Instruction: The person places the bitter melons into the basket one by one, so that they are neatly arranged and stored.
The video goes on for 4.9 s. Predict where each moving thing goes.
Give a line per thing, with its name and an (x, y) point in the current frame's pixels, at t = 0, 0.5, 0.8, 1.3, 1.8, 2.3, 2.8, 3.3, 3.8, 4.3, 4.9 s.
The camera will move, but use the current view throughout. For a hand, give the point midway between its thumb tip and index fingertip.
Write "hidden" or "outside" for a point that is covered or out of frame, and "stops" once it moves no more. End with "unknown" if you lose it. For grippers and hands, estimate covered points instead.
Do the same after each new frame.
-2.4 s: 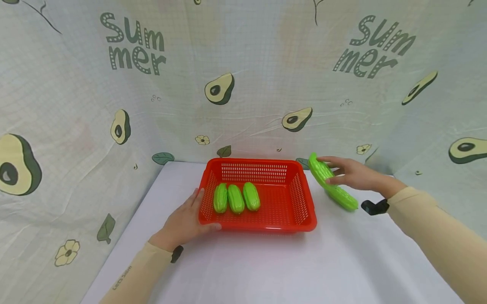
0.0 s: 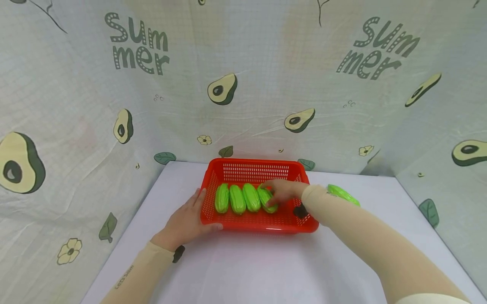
green bitter melon: (344, 196) (344, 196) (344, 196) (344, 196) (344, 196) (344, 196) (344, 196) (345, 197) (342, 201) (342, 201) (333, 174)
right hand: (264, 199) (265, 199) (266, 198) (277, 179) (311, 175) (341, 186) (345, 189) (343, 194) (339, 199) (340, 197) (333, 170)

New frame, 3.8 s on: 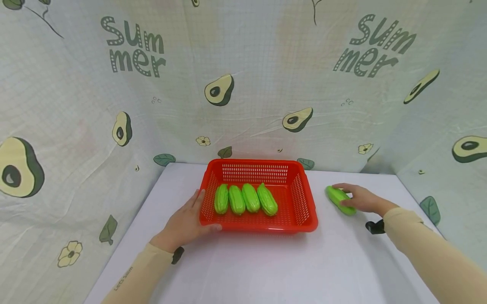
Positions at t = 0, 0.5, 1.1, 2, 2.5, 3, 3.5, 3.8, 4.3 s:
green bitter melon: (341, 200) (341, 200) (331, 173) (285, 187) (282, 197) (281, 199) (279, 199) (278, 204) (277, 203)
right hand: (339, 198) (339, 196) (332, 169) (281, 186) (276, 197) (276, 200) stops

